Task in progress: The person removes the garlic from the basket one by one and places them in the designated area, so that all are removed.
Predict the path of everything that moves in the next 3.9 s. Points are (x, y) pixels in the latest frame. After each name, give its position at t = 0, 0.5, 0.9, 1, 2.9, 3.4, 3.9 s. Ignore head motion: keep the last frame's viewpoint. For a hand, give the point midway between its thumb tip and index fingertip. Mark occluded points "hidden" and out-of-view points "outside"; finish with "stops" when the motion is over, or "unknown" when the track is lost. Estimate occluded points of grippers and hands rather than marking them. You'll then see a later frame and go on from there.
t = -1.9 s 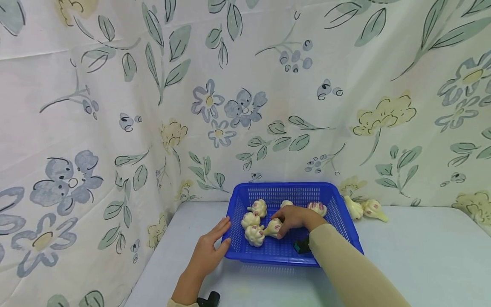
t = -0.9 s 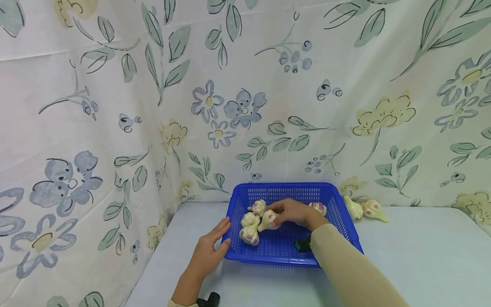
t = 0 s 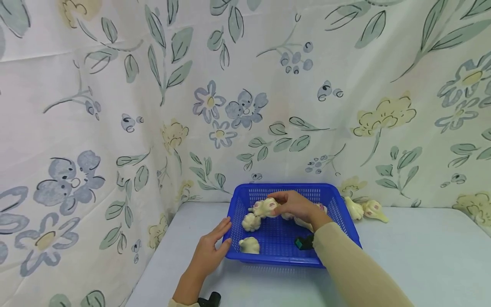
garlic bulb: (269, 207) (281, 197) (307, 186) (319, 184) hidden (402, 218) (401, 217)
right hand: (269, 206) (281, 195) (308, 184) (321, 182) unknown

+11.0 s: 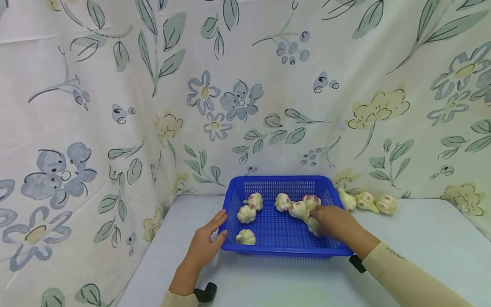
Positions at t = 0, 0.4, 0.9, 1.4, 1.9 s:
garlic bulb: (315, 225) (312, 224) (310, 220) (311, 216) (310, 213)
right hand: (315, 227) (311, 223) (309, 218) (310, 214) (309, 212)

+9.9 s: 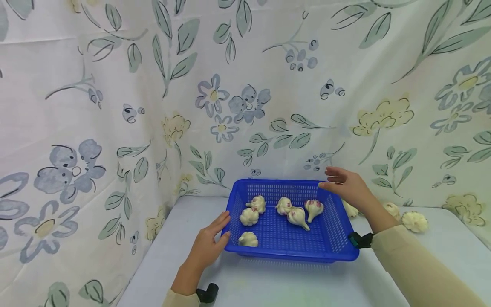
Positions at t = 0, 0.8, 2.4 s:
garlic bulb: (297, 217) (297, 217) (294, 205)
right hand: (324, 176) (292, 209) (293, 200)

